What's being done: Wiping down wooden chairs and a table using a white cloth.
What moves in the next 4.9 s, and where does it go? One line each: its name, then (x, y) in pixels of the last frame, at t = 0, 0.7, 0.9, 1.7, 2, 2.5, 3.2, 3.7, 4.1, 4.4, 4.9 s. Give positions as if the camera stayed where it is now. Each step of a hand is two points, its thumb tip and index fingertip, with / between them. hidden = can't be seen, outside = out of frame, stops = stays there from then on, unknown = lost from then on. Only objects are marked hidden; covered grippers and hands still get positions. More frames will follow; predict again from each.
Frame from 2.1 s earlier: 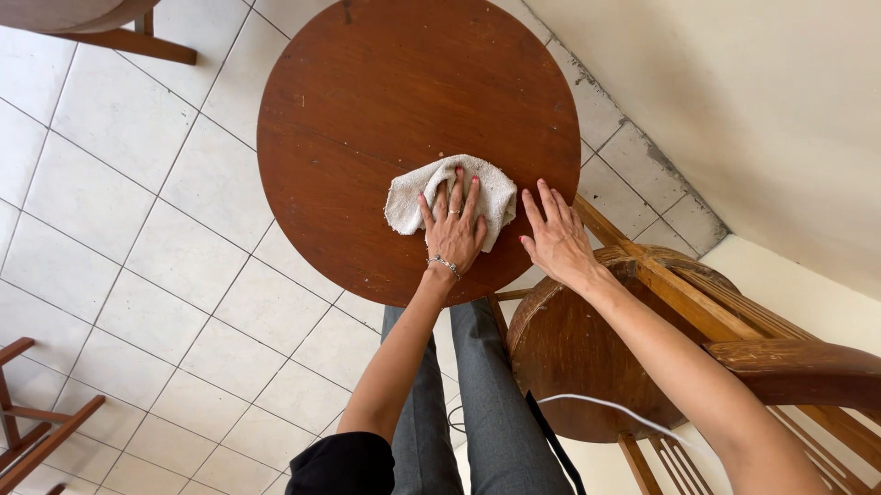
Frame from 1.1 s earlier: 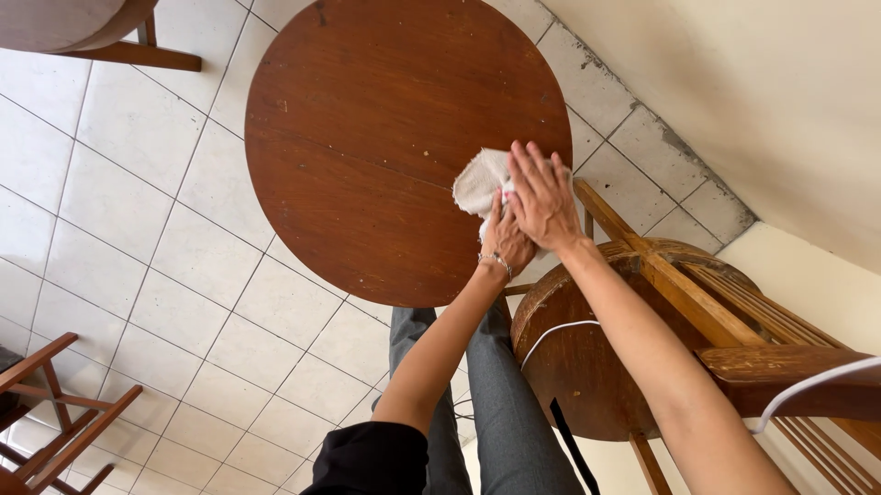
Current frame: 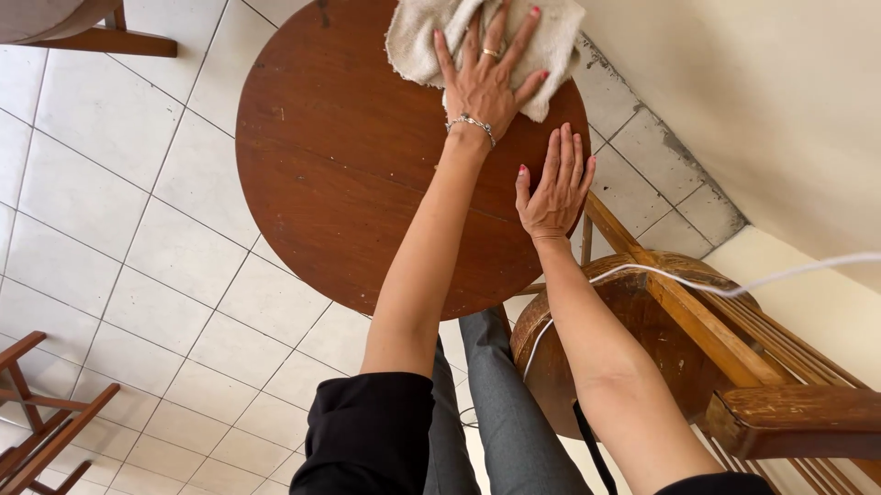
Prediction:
white cloth: (482, 44) (480, 103) (425, 46) (370, 3) (479, 109) (307, 47) (461, 182) (332, 124) (436, 146) (281, 150) (330, 279)
left hand: (547, 72)/(537, 11) (528, 143)/(529, 92) (481, 72)/(454, 14) (431, 26)/outside (513, 148)/(508, 90) (351, 57)/(292, 6) (504, 226)/(500, 174) (395, 151)/(339, 98) (481, 199)/(472, 132) (335, 171)/(272, 125) (308, 277)/(304, 261)
right hand: (525, 164)/(558, 130) (538, 155)/(553, 121) (546, 148)/(562, 111) (550, 154)/(563, 116) (550, 156)/(562, 118) (553, 159)/(568, 120) (548, 161)/(559, 122) (548, 165)/(559, 125) (540, 166)/(551, 130) (542, 171)/(548, 135) (353, 292)/(328, 268)

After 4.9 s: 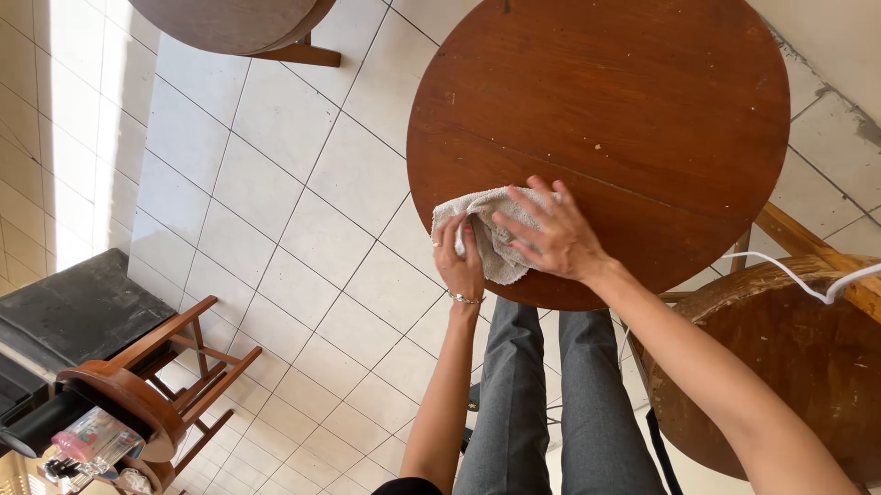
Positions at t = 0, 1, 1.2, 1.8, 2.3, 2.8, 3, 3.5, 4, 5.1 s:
white cloth: (489, 231) (515, 164) (546, 219) (525, 173) (536, 235) (653, 219) (610, 234) (740, 127) (770, 86) (794, 162)
small round wooden table: (597, 127) (597, 127) (597, 127) (597, 127) (597, 127) (597, 127) (597, 127) (597, 127) (597, 127) (596, 145)
left hand: (466, 227)/(464, 211) (410, 216)/(401, 206) (410, 203)/(403, 192) (437, 199)/(408, 186) (505, 205)/(472, 180) (587, 136)/(566, 100) (593, 122)/(574, 87) (585, 125)/(567, 89) (591, 118)/(574, 81) (613, 188)/(576, 126)
right hand: (510, 248)/(495, 218) (499, 163)/(504, 121) (526, 222)/(547, 184) (515, 171)/(524, 137) (500, 246)/(496, 215) (627, 224)/(652, 198) (587, 245)/(594, 218) (724, 136)/(754, 105) (739, 85)/(779, 48) (806, 117)/(808, 102)

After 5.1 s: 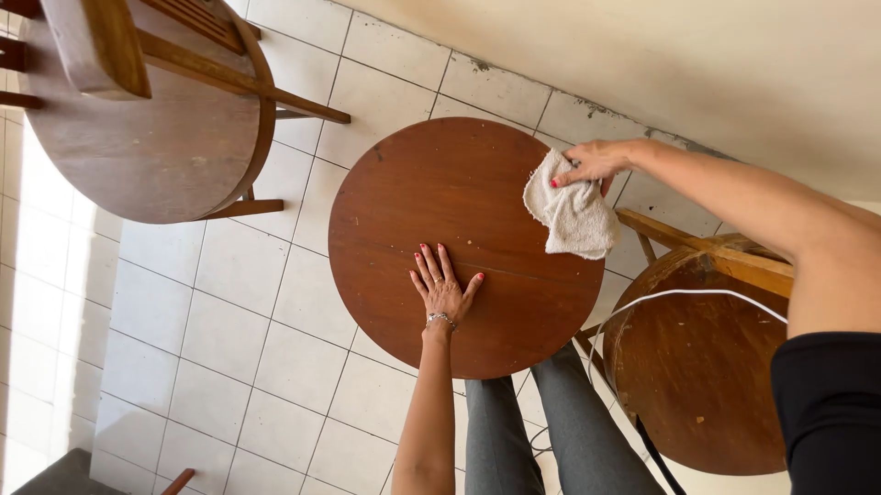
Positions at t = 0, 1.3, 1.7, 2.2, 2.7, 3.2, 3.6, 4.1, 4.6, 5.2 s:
white cloth: (571, 206) (462, 259) (466, 260) (484, 255) (445, 222) (445, 212) (443, 209) (475, 233) (501, 255) (500, 288)
small round wooden table: (467, 247) (407, 282) (402, 290) (416, 288) (425, 288) (420, 284) (414, 283) (422, 289) (423, 284) (434, 289)
left hand: (481, 274)/(434, 246) (459, 286)/(427, 261) (480, 282)/(445, 257) (486, 274)/(441, 258) (492, 273)/(447, 257) (488, 270)/(447, 254) (477, 269)/(441, 254) (457, 266)/(434, 268) (464, 261)/(439, 261) (482, 257)/(453, 258)
right hand: (551, 183)/(558, 171) (439, 248)/(447, 225) (463, 244)/(453, 228) (470, 264)/(455, 241) (418, 224)/(406, 210) (410, 203)/(406, 199) (433, 226)/(414, 205) (461, 246)/(452, 219) (483, 271)/(484, 243) (501, 272)/(492, 277)

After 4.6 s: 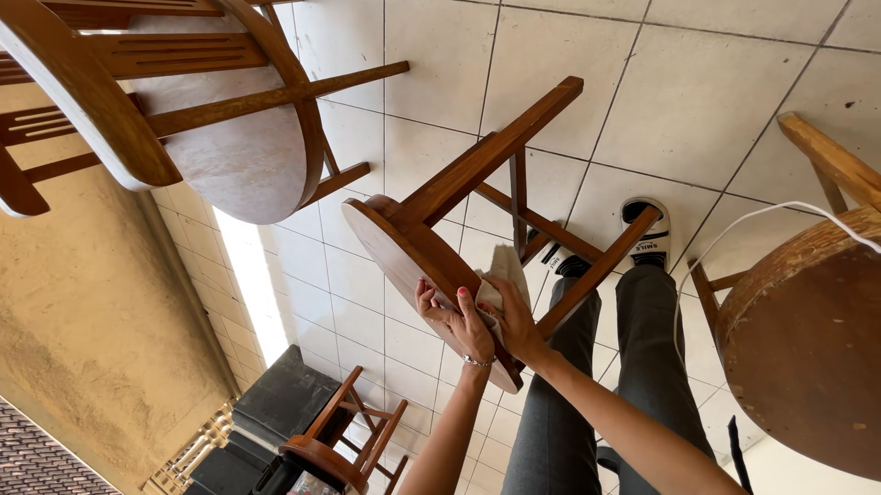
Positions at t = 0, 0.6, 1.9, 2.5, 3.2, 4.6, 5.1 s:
white cloth: (501, 282) (507, 311) (540, 275) (573, 337) (586, 313) (657, 277) (681, 275)
small round wooden table: (440, 282) (456, 295) (475, 302) (477, 302) (471, 293) (498, 272) (507, 263)
left hand: (458, 290)/(433, 288) (478, 287)/(447, 286) (503, 277)/(456, 261) (512, 285)/(464, 257) (521, 321)/(476, 292) (530, 325)/(487, 291) (526, 324)/(484, 292)
right hand: (480, 303)/(481, 269) (506, 296)/(501, 293) (511, 289)/(532, 264) (556, 345)/(555, 325) (560, 315)/(589, 303) (638, 273)/(667, 262) (660, 272)/(696, 262)

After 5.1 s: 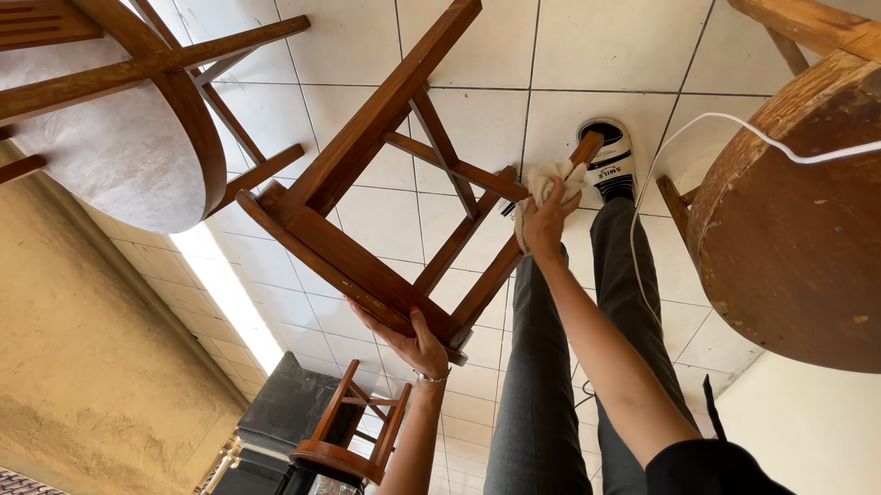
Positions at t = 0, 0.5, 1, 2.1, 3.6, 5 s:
white cloth: (548, 193) (546, 179) (537, 177) (333, 129) (335, 50) (242, 186)
small round wooden table: (365, 264) (349, 254) (346, 239) (271, 257) (284, 245) (215, 303)
left hand: (412, 313)/(352, 305) (416, 305)/(349, 295) (421, 296)/(355, 290) (397, 285)/(330, 290) (412, 294)/(348, 296) (420, 270)/(355, 277)
right hand: (529, 197)/(555, 175) (530, 184)/(555, 162) (518, 195)/(534, 164) (340, 123)/(332, 115) (313, 55)/(314, 42) (216, 215)/(224, 209)

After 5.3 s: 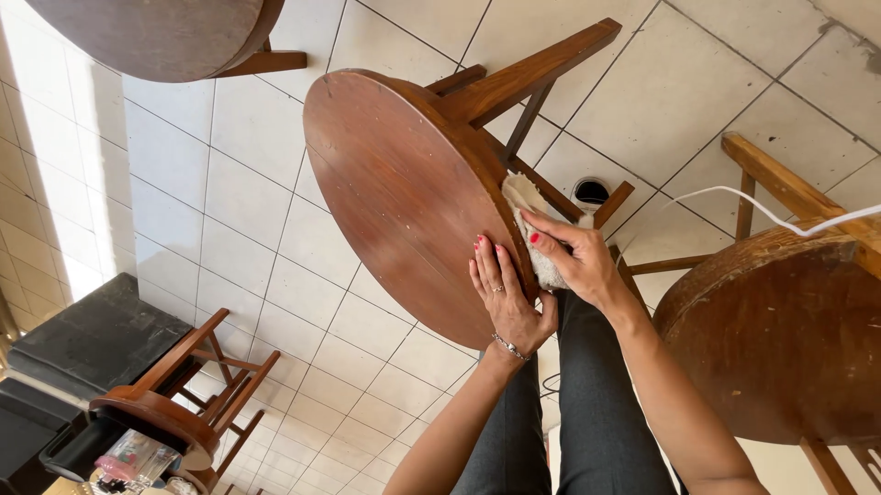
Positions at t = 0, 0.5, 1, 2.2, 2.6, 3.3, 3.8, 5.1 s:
white cloth: (541, 231) (613, 248) hidden (729, 125) (567, 243) (516, 239) (523, 224) (483, 187)
small round wooden table: (420, 209) (375, 312) (445, 173) (513, 140) stops
left hand: (539, 287)/(496, 242) (569, 288)/(546, 236) (558, 269)/(532, 213) (565, 255)/(569, 198) (504, 256)/(496, 220) (480, 260)/(485, 223) (487, 246)/(489, 232) (476, 182)/(493, 174)
right hand: (530, 235)/(518, 207) (574, 244)/(602, 203) (686, 172)/(700, 157) (676, 130)/(706, 91) (508, 254)/(501, 226) (486, 251)/(483, 209) (500, 232)/(531, 203) (500, 244)/(514, 225)

